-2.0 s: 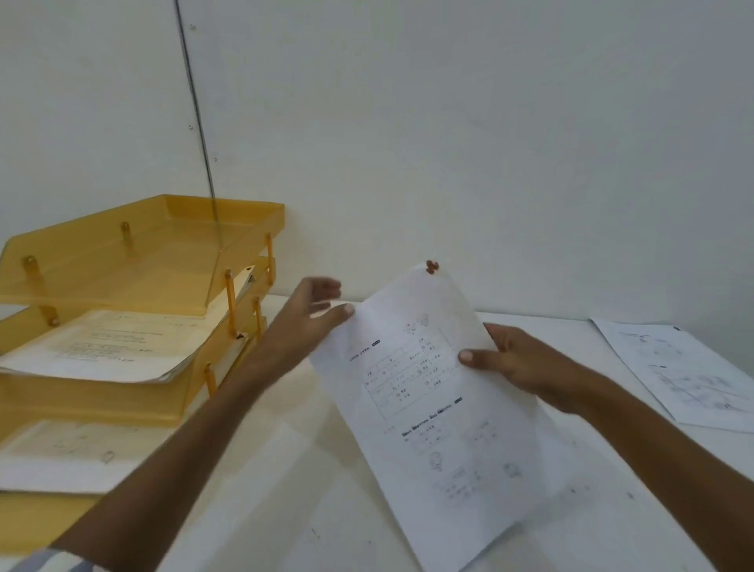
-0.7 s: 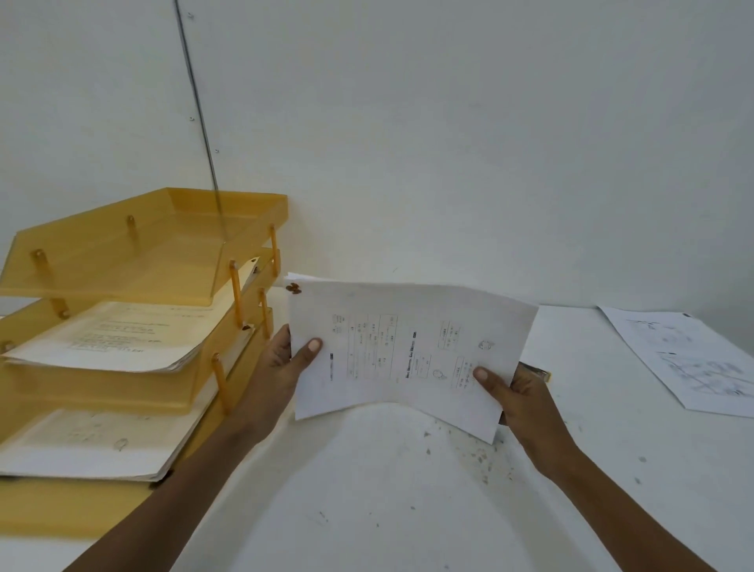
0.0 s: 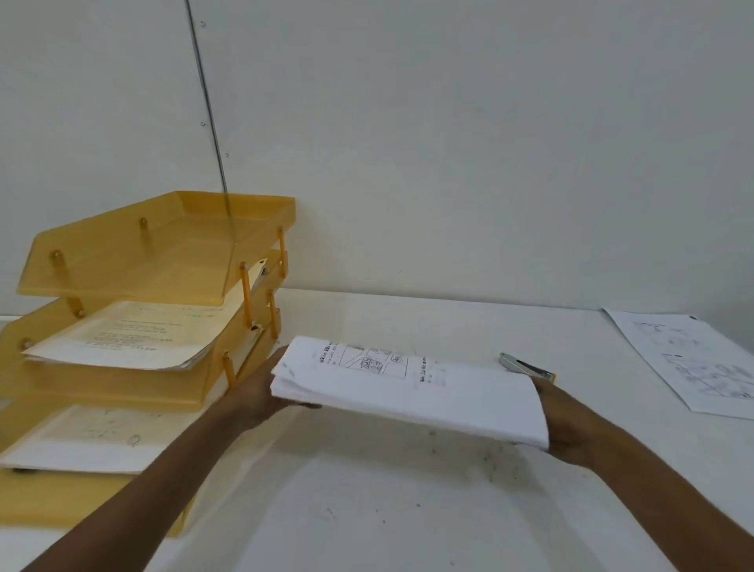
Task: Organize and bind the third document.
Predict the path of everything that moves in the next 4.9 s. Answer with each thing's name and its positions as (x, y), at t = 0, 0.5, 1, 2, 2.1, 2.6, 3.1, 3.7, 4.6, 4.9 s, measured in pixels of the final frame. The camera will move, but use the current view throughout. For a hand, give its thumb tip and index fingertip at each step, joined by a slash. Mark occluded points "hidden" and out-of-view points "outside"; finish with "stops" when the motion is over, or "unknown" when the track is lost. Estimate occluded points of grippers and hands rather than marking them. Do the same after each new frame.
white document with printed table: (412, 387) (414, 372) (455, 461) (436, 456) (438, 456) (439, 459) (437, 461) (444, 461) stops
left hand: (334, 387)/(338, 358) (335, 370)/(342, 360) (376, 368)/(375, 369) (363, 373)/(370, 347) (365, 371)/(371, 348) (362, 372)/(371, 346) (369, 370)/(363, 344) (374, 379)/(380, 376) (378, 380)/(380, 388) (376, 380)/(374, 391)
right hand: (487, 393)/(484, 396) (488, 415)/(509, 407) (469, 383)/(458, 386) (463, 373)/(456, 368) (464, 375)/(457, 369) (469, 367)/(477, 349) (366, 355)/(368, 361) (378, 354)/(379, 360) (372, 354)/(375, 359) (385, 353)/(385, 358)

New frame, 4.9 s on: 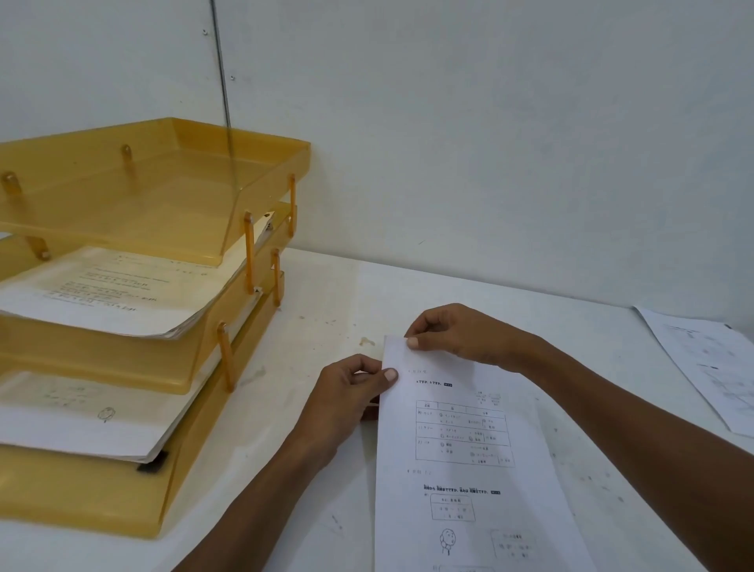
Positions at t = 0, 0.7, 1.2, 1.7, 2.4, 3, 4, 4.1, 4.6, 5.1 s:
white document with printed table: (471, 474) (469, 476) (469, 473) (469, 471) (470, 472) (470, 477) (460, 482) (462, 482) (462, 480) (465, 496)
small metal stapler with orange tips: hidden (553, 361) (434, 304) (410, 319) (406, 319) (403, 322) (434, 302) (467, 307) (521, 359) (521, 359)
left hand: (396, 370)/(391, 381) (396, 371)/(393, 380) (396, 370)/(394, 380) (397, 369)/(394, 378) (398, 370)/(394, 379) (404, 352)/(393, 348) (390, 368)/(387, 362) (387, 363)/(391, 365) (390, 360)/(394, 362) (404, 382)/(415, 366)
right hand: (408, 339)/(406, 344) (547, 365)/(558, 366) (429, 308)/(424, 302) (411, 323)/(403, 323) (405, 324)/(398, 327) (400, 325)/(396, 331) (429, 302)/(428, 304) (460, 308)/(466, 305) (504, 333)/(509, 323) (425, 360)/(415, 374)

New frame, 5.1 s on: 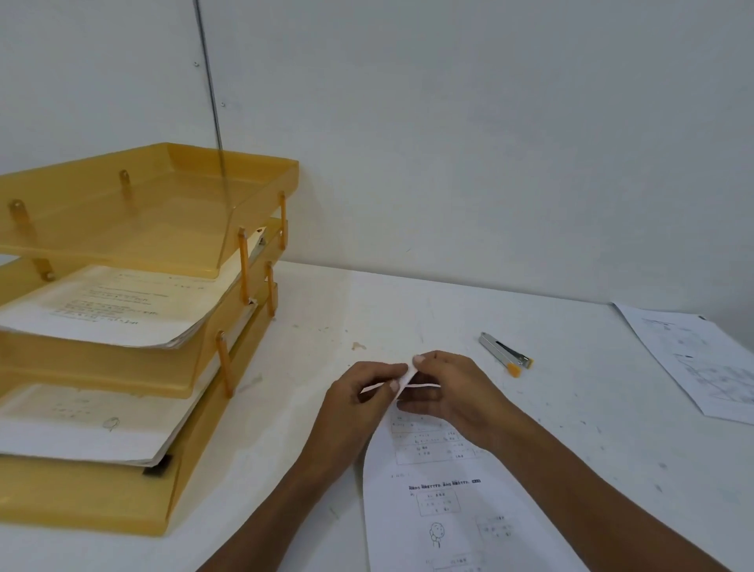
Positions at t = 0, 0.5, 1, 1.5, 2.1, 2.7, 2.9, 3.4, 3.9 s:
white document with printed table: (454, 484) (450, 483) (447, 468) (452, 353) (444, 333) (98, 254) outside outside outside
left hand: (393, 380)/(403, 365) (403, 397)/(402, 369) (383, 375)/(389, 357) (381, 274)/(387, 256) (363, 339)/(368, 315) (72, 302)/(103, 266) outside/(0, 299) outside (5, 320)/(11, 281)
right hand: (412, 359)/(403, 373) (425, 377)/(410, 380) (441, 357)/(427, 354) (516, 321)/(507, 298) (496, 359)/(484, 338) (274, 353)/(251, 324) (179, 319)/(160, 302) (134, 273)/(134, 271) (109, 311)/(109, 271)

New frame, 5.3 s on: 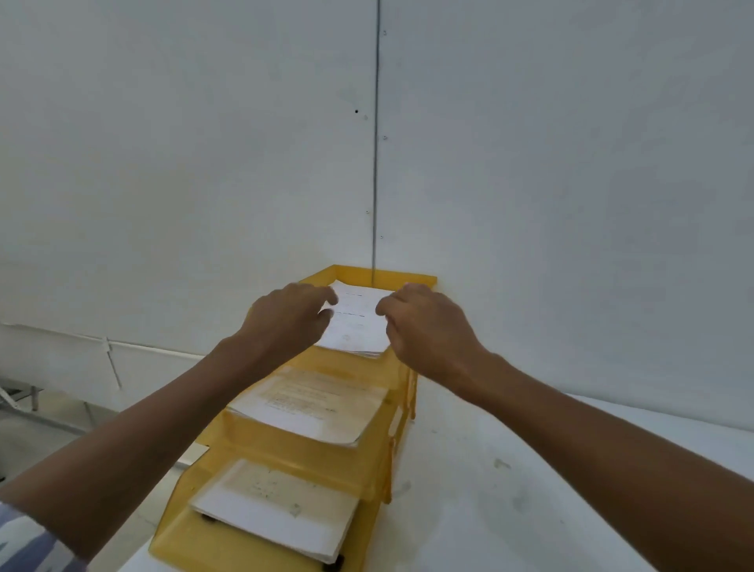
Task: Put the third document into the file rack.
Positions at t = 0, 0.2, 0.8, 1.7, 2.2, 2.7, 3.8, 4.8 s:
white document with printed map: outside outside outside outside outside outside (713, 435) outside
left hand: (329, 307)/(335, 297) (437, 302)/(446, 300) outside outside outside (733, 386)/(653, 383) (526, 402)/(531, 380) (568, 410)/(533, 369)
right hand: (396, 317)/(382, 307) (495, 324)/(479, 316) outside outside outside outside (668, 444)/(669, 440) (672, 504)/(646, 506)

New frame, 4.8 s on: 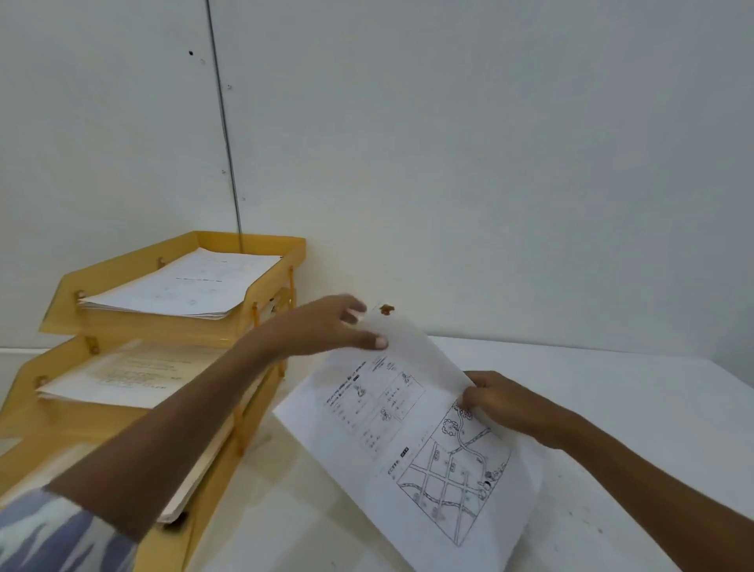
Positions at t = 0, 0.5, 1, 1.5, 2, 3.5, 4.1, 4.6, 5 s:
white document with printed map: (415, 442) (408, 366) (411, 379) (413, 388) (424, 475) (419, 499) (426, 501) (431, 497) (431, 496)
left hand: (385, 340)/(369, 310) (329, 332)/(337, 322) (337, 375)/(342, 358) (338, 384)/(343, 366) (365, 401)/(375, 395) (353, 404)/(365, 386) (372, 412)/(379, 400) (369, 423)/(382, 415) (369, 418)/(379, 405)
right hand: (467, 402)/(452, 408) (472, 372)/(478, 364) (475, 396)/(471, 382) (483, 409)/(475, 398) (441, 389)/(449, 349) (411, 383)/(405, 363) (360, 393)/(360, 395) (366, 387)/(353, 385) (359, 387)/(357, 387)

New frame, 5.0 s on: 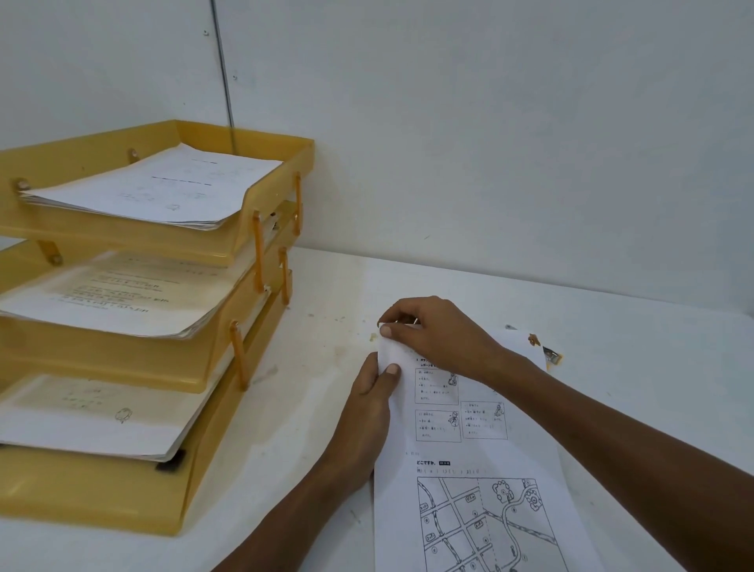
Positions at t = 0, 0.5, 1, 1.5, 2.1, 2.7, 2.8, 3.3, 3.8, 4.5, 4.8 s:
white document with printed map: (471, 455) (474, 465) (471, 463) (473, 456) (476, 463) (487, 477) stops
small metal stapler with orange tips: (547, 353) (533, 343) (521, 335) (445, 275) (422, 318) (435, 332) (466, 324) (572, 385) (575, 383) (579, 338) (450, 364)
left hand: (393, 359)/(403, 346) (408, 384)/(417, 372) (410, 387)/(419, 372) (414, 379)/(419, 356) (395, 351)/(400, 324) (387, 368)/(397, 354) (385, 370)/(394, 354) (381, 372)/(390, 355) (381, 371)/(390, 356) (384, 382)/(388, 359) (382, 383)/(384, 360)
right hand: (383, 325)/(378, 324) (425, 294)/(421, 308) (533, 354)/(536, 351) (418, 289)/(428, 304) (402, 344)/(435, 340) (403, 353)/(411, 347) (436, 331)/(437, 329) (524, 373)/(522, 386) (527, 372)/(528, 373) (537, 310)/(536, 326) (430, 354)/(425, 351)

